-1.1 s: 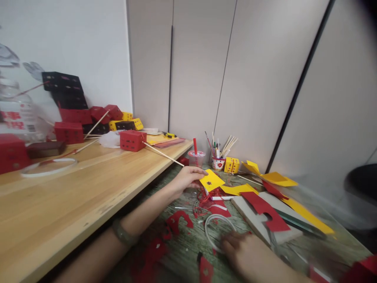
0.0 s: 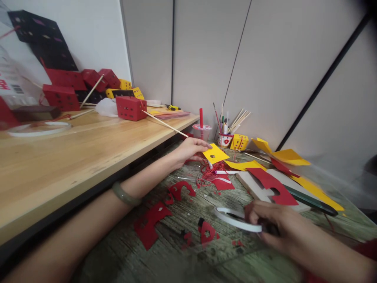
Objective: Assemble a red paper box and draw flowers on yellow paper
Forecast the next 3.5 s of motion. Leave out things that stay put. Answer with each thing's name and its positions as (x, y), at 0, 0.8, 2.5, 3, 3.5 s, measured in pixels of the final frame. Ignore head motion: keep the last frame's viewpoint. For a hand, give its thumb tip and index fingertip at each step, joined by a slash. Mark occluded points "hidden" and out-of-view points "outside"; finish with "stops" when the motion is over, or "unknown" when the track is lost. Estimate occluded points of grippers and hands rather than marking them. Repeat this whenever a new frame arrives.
white tape roll: (238, 219) hidden (225, 220) (228, 217) (228, 217)
small yellow paper square: (215, 154) (216, 159) hidden (210, 196) (210, 196)
left hand: (209, 150)/(213, 149) (211, 152)/(215, 152) (212, 215)/(223, 220) (271, 209)/(278, 213) outside
right hand: (262, 232)/(256, 233) (189, 230)/(181, 232) unknown

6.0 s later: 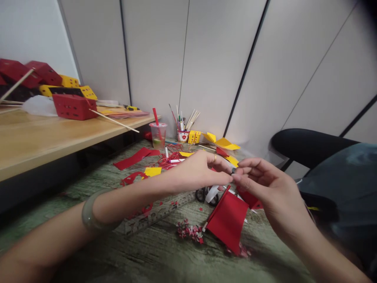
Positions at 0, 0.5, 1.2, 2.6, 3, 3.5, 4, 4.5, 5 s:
white tape roll: (212, 193) (212, 192) (267, 174) (266, 235) (265, 217) (259, 204) (258, 202) (259, 209) (254, 212)
small black paper star: (233, 171) (232, 174) hidden hidden (233, 190) (237, 186) hidden hidden hidden
left hand: (230, 179)/(235, 180) (230, 178)/(231, 180) (243, 193)/(247, 193) (235, 208)/(241, 220) (229, 192)/(232, 195) (234, 184)/(235, 186) (236, 187)/(237, 188) (222, 182)/(232, 181) (222, 208)/(221, 200)
right hand: (236, 174)/(239, 167) (239, 173)/(241, 168) (259, 172)/(249, 165) (248, 188)/(234, 183) (256, 179)/(245, 185) (248, 189)/(246, 191) (250, 188)/(248, 190) (250, 185)/(249, 190) (243, 190)/(243, 195)

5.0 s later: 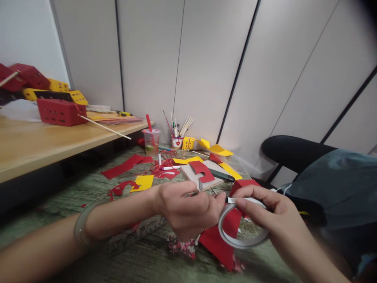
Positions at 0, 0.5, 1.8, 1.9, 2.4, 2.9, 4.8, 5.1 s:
white tape roll: (244, 222) (244, 223) (243, 219) (242, 220) (241, 218) (241, 217) (216, 267) (224, 271)
small black paper star: hidden hidden hidden hidden hidden hidden (227, 178) (229, 193)
left hand: (214, 218)/(213, 210) (218, 220)/(212, 219) (225, 200)/(231, 199) (224, 199)/(229, 200) (226, 194)/(228, 196) (226, 195)/(229, 199) (223, 178)/(226, 183) (226, 189)/(231, 196)
right hand: (234, 198)/(235, 203) (232, 202)/(232, 204) (231, 199)/(233, 204) (231, 198)/(233, 204) (232, 194)/(233, 197) (231, 195)/(232, 198) (213, 249)/(213, 264) (235, 199)/(233, 197)

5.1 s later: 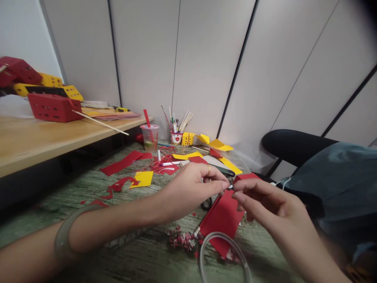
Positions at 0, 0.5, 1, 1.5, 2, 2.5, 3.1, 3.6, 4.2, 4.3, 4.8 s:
small black paper star: (230, 187) (232, 193) (234, 193) (233, 193) (231, 192) (230, 192) (229, 192) (310, 170) (309, 205) (318, 201) (314, 194)
red paper box: (247, 181) (247, 181) (247, 181) (247, 181) (247, 181) (247, 181) (247, 181) (247, 181) (271, 185) (274, 177) (276, 179)
left hand: (227, 184)/(232, 191) (226, 185)/(227, 185) (231, 194)/(234, 196) (230, 193)/(233, 196) (226, 193)/(231, 193) (225, 191)/(231, 192) (223, 190)/(228, 192) (207, 172)/(217, 168) (267, 183)/(254, 166) (259, 173)/(255, 158) (227, 192)/(247, 158)
right hand: (236, 193)/(234, 191) (231, 194)/(233, 200) (233, 193)/(235, 201) (232, 193)/(232, 199) (230, 197)/(229, 198) (230, 196)/(228, 196) (230, 195)/(230, 200) (308, 175)/(307, 183) (312, 206)/(312, 213) (320, 204)/(318, 208) (317, 201)/(320, 203)

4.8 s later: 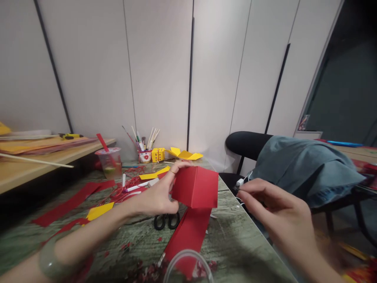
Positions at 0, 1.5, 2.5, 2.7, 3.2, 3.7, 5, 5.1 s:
small black paper star: (237, 188) (203, 180) (203, 180) (207, 188) (210, 190) (212, 191) hidden hidden
red paper box: (195, 187) (188, 195) (187, 206) (189, 206) (195, 206) (195, 205) (211, 192) (210, 193)
left hand: (182, 205)/(193, 167) (175, 209)/(192, 167) (170, 207)/(199, 174) (172, 206)/(200, 173) (174, 208)/(203, 174) (179, 207)/(204, 175) (196, 204)/(197, 197) (196, 202)/(196, 197)
right hand: (241, 193)/(242, 195) (214, 177)/(207, 162) (222, 184)/(213, 167) (222, 197)/(212, 181) (226, 199)/(215, 191) (219, 191)/(219, 178) (220, 194)/(227, 175) (220, 196)/(225, 178)

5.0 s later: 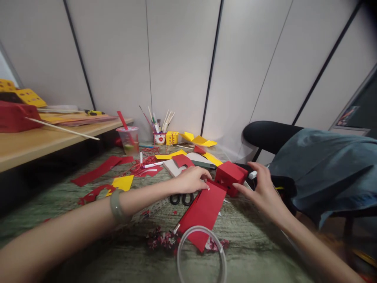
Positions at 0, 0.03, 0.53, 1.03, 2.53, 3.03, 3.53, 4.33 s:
white tape roll: (201, 256) (201, 256) (195, 240) hidden (235, 180) (245, 179) (214, 190) (185, 194)
red paper box: (231, 178) (231, 179) (221, 178) stops
folded red paper strip: (203, 214) (202, 214) (195, 189) (162, 186) stops
left hand: (211, 188)/(212, 182) (211, 186)/(211, 181) (196, 161)/(198, 161) (172, 164)/(177, 159) (208, 212)/(209, 213) (203, 220)/(204, 224) (205, 208)/(206, 207) (201, 193)/(204, 192)
right hand: (238, 182)/(248, 164) (238, 184)/(246, 166) (209, 262)/(210, 270) unknown

